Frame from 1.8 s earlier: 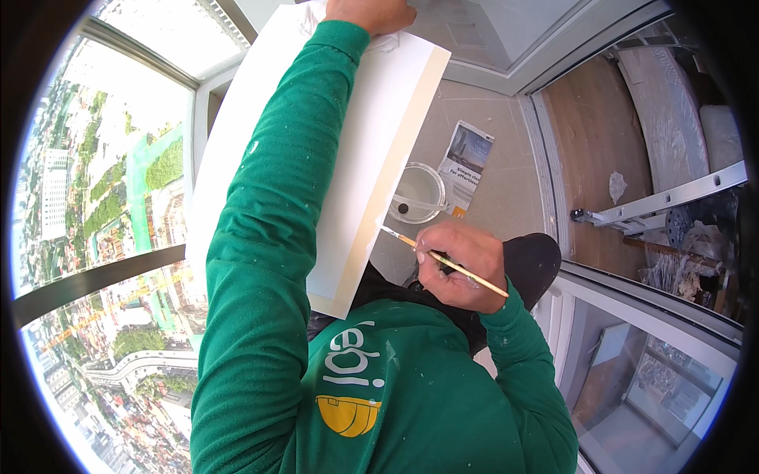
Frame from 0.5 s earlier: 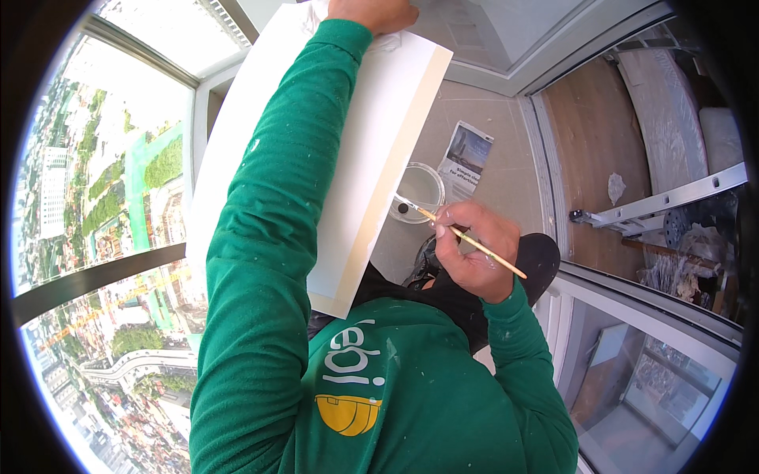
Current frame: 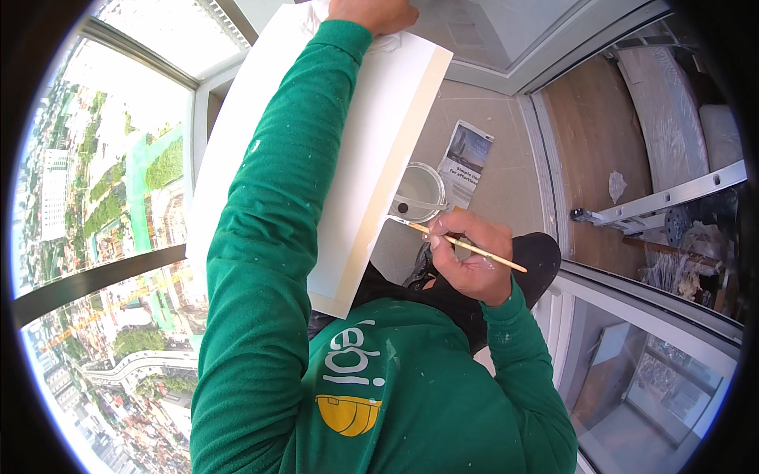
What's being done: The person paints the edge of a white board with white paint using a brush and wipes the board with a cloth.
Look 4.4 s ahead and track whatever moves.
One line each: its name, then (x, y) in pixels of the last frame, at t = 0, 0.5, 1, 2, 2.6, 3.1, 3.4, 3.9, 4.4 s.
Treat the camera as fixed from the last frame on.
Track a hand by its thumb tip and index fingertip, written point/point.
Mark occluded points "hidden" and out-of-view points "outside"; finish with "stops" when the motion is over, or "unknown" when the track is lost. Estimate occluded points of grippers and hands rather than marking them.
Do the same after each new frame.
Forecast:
thin wooden paintbrush: (457, 242) (466, 237) (488, 208) (480, 198) (455, 194) (456, 192) (471, 140) (407, 186) (417, 183)
white board with taped edges: (340, 166) (343, 165) (342, 166) (317, 161) (311, 159) (309, 160) (300, 161) (289, 163) (316, 170)
white cloth: (317, 18) (320, 18) (322, 17) (294, 23) (286, 22) (283, 23) (274, 26) (250, 35) (276, 28)
left hand: (403, 7)/(386, 6) (406, 7)/(391, 7) (409, 11)/(392, 9) (397, 10)/(379, 9) (388, 9)/(369, 9) (387, 8)/(367, 7) (377, 8)/(357, 8) (351, 6)/(332, 10) (363, 5)/(352, 5)
right hand: (435, 238)/(439, 230) (447, 235)/(451, 226) (475, 204)/(475, 196) (471, 196)/(470, 189) (436, 192)/(439, 187) (436, 189)/(439, 182) (458, 138)/(457, 136) (407, 190)/(408, 189) (417, 185)/(419, 185)

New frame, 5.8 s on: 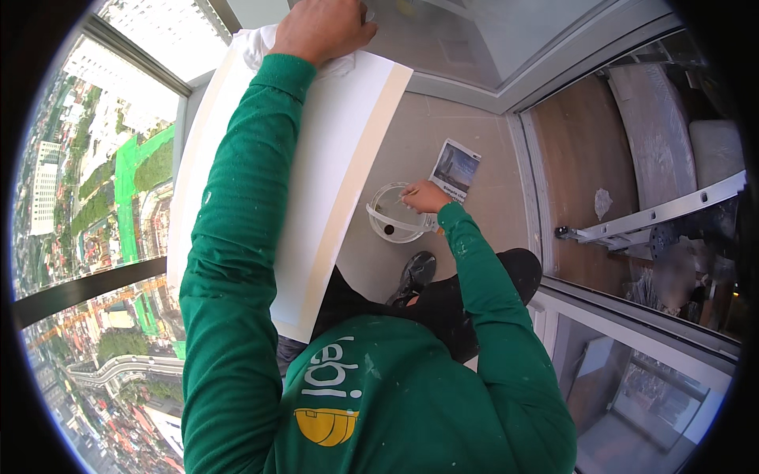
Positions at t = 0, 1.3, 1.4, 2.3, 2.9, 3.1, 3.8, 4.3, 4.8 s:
thin wooden paintbrush: (408, 193) (450, 175) (450, 172) (456, 183) (449, 189) (449, 193) (451, 190) (449, 200) (441, 213)
white cloth: (257, 47) (271, 43) (270, 44) (272, 44) (272, 43) (271, 44) (273, 42) stops
left hand: (369, 23)/(348, 25) (370, 30)/(360, 27) (369, 29)/(359, 27) (381, 35)/(364, 31) (380, 36)/(360, 37) (380, 36)/(360, 36) (382, 37)/(369, 34) stops
right hand: (402, 198)/(401, 198) (441, 180)/(440, 177) (443, 175)/(441, 173) (444, 182)/(448, 171) (431, 188)/(436, 179) (432, 190)/(437, 182) (432, 188)/(436, 181) (428, 198)/(432, 190) (422, 209)/(426, 202)

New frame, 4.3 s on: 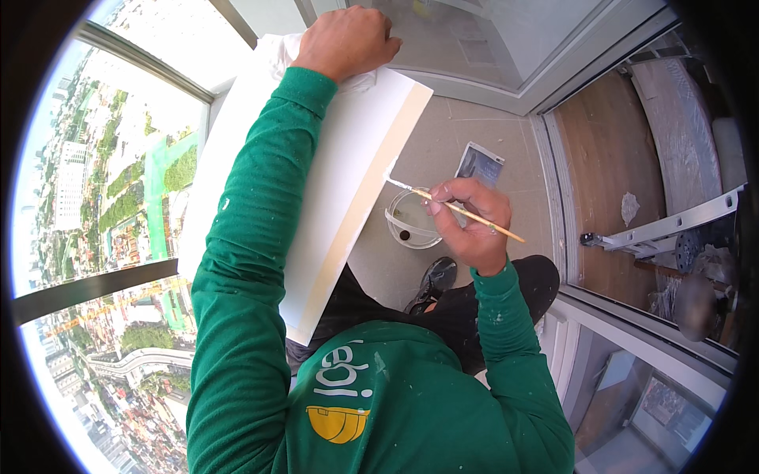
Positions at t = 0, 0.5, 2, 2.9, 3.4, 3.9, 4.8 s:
thin wooden paintbrush: (457, 209) (448, 222) (454, 229) (465, 207) (472, 199) (482, 203) (473, 195)
white cloth: (281, 52) (281, 52) (290, 49) (291, 49) (292, 49) (299, 47) (292, 52)
left hand: (390, 41)/(372, 41) (391, 39)/(370, 42) (398, 41)/(386, 39) (398, 42)/(386, 39) (400, 42)/(387, 40) (410, 45)/(393, 41) (402, 46)/(385, 42)
right hand: (435, 206)/(438, 198) (428, 218)/(431, 211) (432, 225)/(435, 219) (445, 203)/(448, 198) (452, 193)/(457, 186) (466, 199)/(471, 193) (453, 188)/(458, 183)

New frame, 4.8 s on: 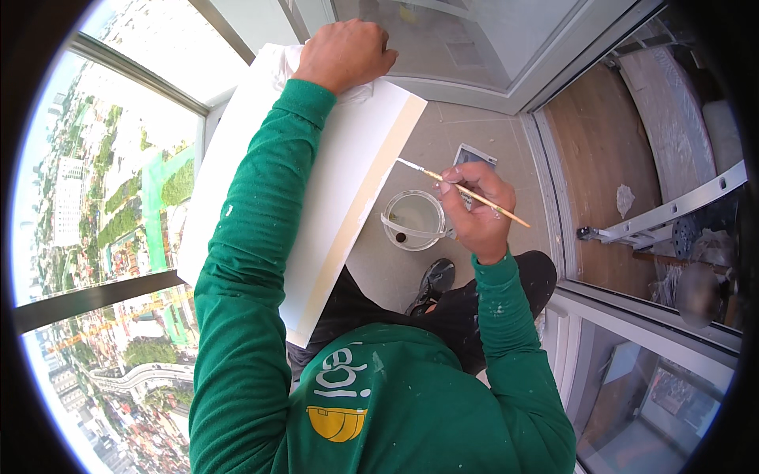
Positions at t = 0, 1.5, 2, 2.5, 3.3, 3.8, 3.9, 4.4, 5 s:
thin wooden paintbrush: (464, 191) (442, 200) (447, 188) (464, 171) (430, 202) (421, 215) (423, 215) (417, 221) (432, 196)
white board with taped edges: (306, 197) (284, 194) (275, 182) (284, 195) (288, 186) stops
white cloth: (285, 63) (319, 91) (313, 88) (256, 77) (248, 87) stops
left hand: (389, 53)/(374, 50) (366, 46)/(349, 43) (363, 44)/(344, 40) (365, 56)/(350, 57) (352, 54)/(337, 54) stops
right hand: (444, 185)/(448, 180) (420, 192)/(426, 187) (420, 184)/(423, 177) (438, 169)/(443, 159) (411, 197)/(412, 185) (402, 206)/(403, 196) (402, 210)/(403, 199) (398, 209)/(398, 201) (413, 187)/(415, 178)

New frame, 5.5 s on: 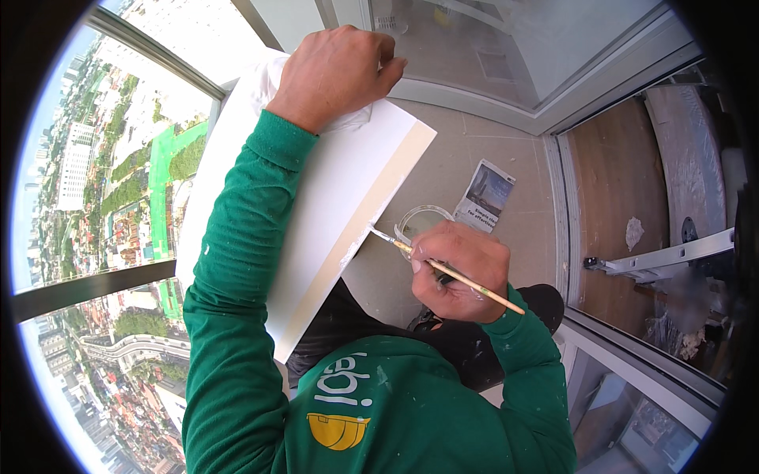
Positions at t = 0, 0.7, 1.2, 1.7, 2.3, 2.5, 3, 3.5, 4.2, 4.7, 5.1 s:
thin wooden paintbrush: (447, 270) (454, 263) (425, 291) (479, 225) (462, 212) (442, 225) (422, 230) (418, 229) (424, 228) (420, 228) (467, 218)
white cloth: (269, 81) (274, 78) (274, 77) (270, 78) (278, 71) (277, 72) (272, 75) (275, 74) (276, 77) (277, 76) (297, 68)
left hand: (397, 62)/(379, 57) (401, 61)/(385, 55) (402, 61)/(384, 55) (402, 59)/(384, 54) (405, 56)/(384, 60) (404, 58)/(385, 61) (401, 56)/(382, 61) (403, 56)/(384, 59) (399, 54)/(379, 60) (406, 57)/(387, 54) (427, 56)/(405, 58)
right hand: (421, 259)/(425, 252) (432, 246)/(436, 239) (404, 278)/(405, 271) (463, 235)/(461, 227) (452, 218)/(451, 218) (438, 226)/(437, 222) (426, 232)/(422, 226) (422, 234)/(422, 232) (424, 235)/(424, 232) (422, 235)/(421, 232) (456, 221)/(455, 219)

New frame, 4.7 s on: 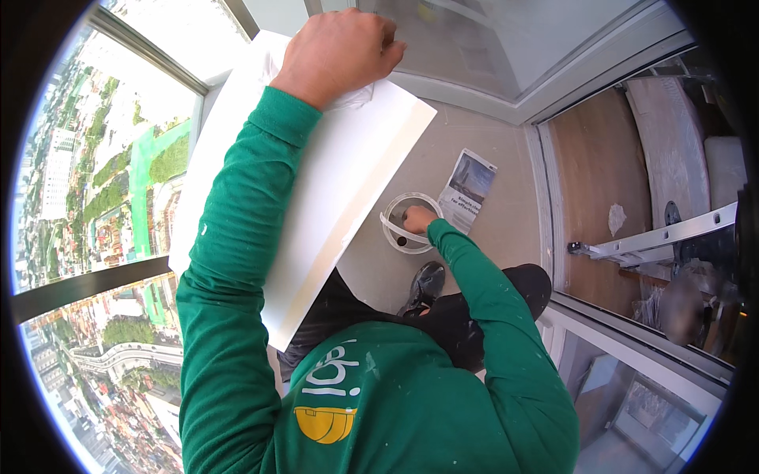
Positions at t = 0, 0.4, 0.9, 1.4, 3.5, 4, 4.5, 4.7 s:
thin wooden paintbrush: (404, 217) (452, 203) (456, 218) (459, 215) (517, 189) (516, 192) (522, 190) (506, 203)
white board with taped edges: (300, 186) (310, 188) (322, 186) (323, 183) (328, 178) stops
white cloth: (270, 64) (292, 55) (314, 48) (320, 48) (311, 54) stops
left hand: (395, 46)/(376, 43) (416, 45)/(394, 47) (436, 49)/(414, 49) (436, 54)/(417, 49) (439, 60)/(418, 57) stops
right hand: (407, 224)/(406, 221) (441, 207)/(439, 206) (448, 223)/(444, 219) (452, 220)/(454, 216) (500, 174)/(506, 170) (498, 176)/(503, 171) (505, 174)/(510, 170) (486, 187)/(490, 183)

